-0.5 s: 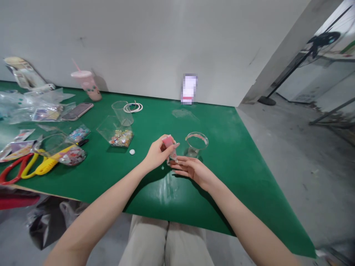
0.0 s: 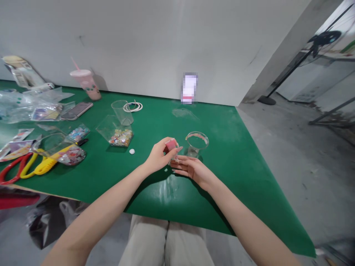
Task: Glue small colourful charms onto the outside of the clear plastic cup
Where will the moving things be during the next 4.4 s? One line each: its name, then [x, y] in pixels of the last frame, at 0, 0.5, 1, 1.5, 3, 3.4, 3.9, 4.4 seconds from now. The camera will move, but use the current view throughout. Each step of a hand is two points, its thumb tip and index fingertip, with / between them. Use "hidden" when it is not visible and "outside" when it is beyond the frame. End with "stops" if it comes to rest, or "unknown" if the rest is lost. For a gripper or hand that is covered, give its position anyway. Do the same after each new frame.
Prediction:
pink glue tube: [172, 149] [174, 150] [174, 150] [163, 140] [148, 149] stops
left hand: [180, 149]/[177, 148] [179, 152]/[178, 150] [180, 152]/[179, 150] [169, 135]/[164, 132] [175, 168]/[174, 156] [173, 167]/[175, 160] [172, 166]/[175, 162] [173, 166]/[175, 164]
right hand: [180, 161]/[173, 158] [179, 162]/[173, 158] [178, 162]/[173, 159] [178, 161]/[173, 157] [183, 151]/[173, 155] stops

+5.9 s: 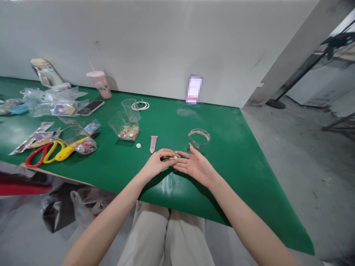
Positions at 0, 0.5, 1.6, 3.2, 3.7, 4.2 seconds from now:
clear plastic cup with decorated rim: [199, 141] [199, 141] [199, 141] [197, 144] [192, 145] [186, 150]
small white charm: [176, 157] [175, 156] [176, 155] [171, 151] stops
left hand: [177, 161]/[178, 158] [178, 161]/[178, 159] [170, 154]/[176, 155] [163, 145]/[175, 151] stops
right hand: [189, 146]/[176, 152] [189, 147]/[176, 152] [190, 145]/[178, 150] [201, 154]/[202, 137] [191, 158]/[194, 139] [187, 161]/[189, 141]

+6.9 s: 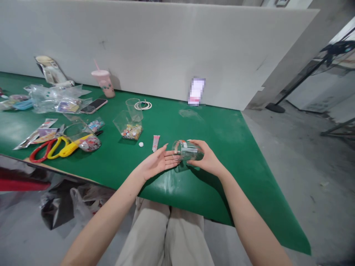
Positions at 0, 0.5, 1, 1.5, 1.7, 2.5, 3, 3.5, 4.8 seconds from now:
clear plastic cup with decorated rim: [187, 151] [188, 150] [187, 150] [187, 150] [187, 150] [188, 150] [188, 148] [188, 149] [193, 143]
left hand: [167, 145]/[179, 152] [166, 145]/[179, 150] [165, 145]/[179, 151] [165, 144]/[179, 151] [165, 144]/[178, 151] [164, 144]/[178, 150] [163, 143]/[178, 150] [158, 139]/[175, 146] [144, 124]/[139, 124]
right hand: [189, 162]/[190, 142] [189, 161]/[190, 141] [189, 161]/[190, 142] [189, 161]/[190, 142] [188, 161]/[190, 142] [188, 162]/[190, 142] [189, 159]/[192, 140] [189, 160]/[191, 138] [186, 154]/[191, 140]

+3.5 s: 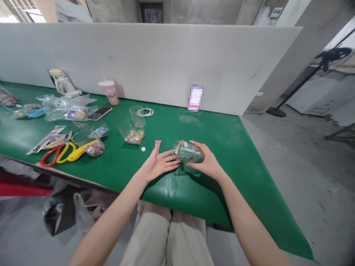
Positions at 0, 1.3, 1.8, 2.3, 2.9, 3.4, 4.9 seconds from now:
clear plastic cup with decorated rim: [189, 153] [193, 147] stops
left hand: [160, 144]/[176, 151] [147, 129]/[142, 130] unknown

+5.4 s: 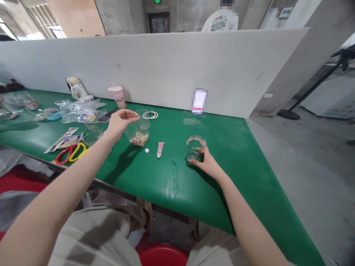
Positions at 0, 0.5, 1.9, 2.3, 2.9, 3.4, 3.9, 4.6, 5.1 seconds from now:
pink glue tube: [160, 149] [160, 149] [170, 146] [180, 160] [176, 153] [170, 143] [175, 153] [178, 155] [179, 157]
small pale charm: [138, 117] [183, 156] [182, 164] [182, 164] [182, 165] [182, 166] [186, 164] [185, 151] [183, 153]
left hand: [142, 121]/[139, 118] [183, 161]/[178, 157] [171, 149]/[171, 138] [178, 163]/[182, 144] [176, 152]/[180, 152] [172, 144]/[172, 144] [179, 149]/[179, 156] [181, 152]/[187, 160] [183, 154]/[189, 161]
right hand: [190, 160]/[197, 144] [182, 156]/[176, 166] [180, 163]/[179, 169] [182, 156]/[179, 170] [187, 153]/[175, 165] [180, 167]/[177, 165] [182, 165]/[181, 160] [188, 157]/[184, 153] [187, 158]/[181, 153]

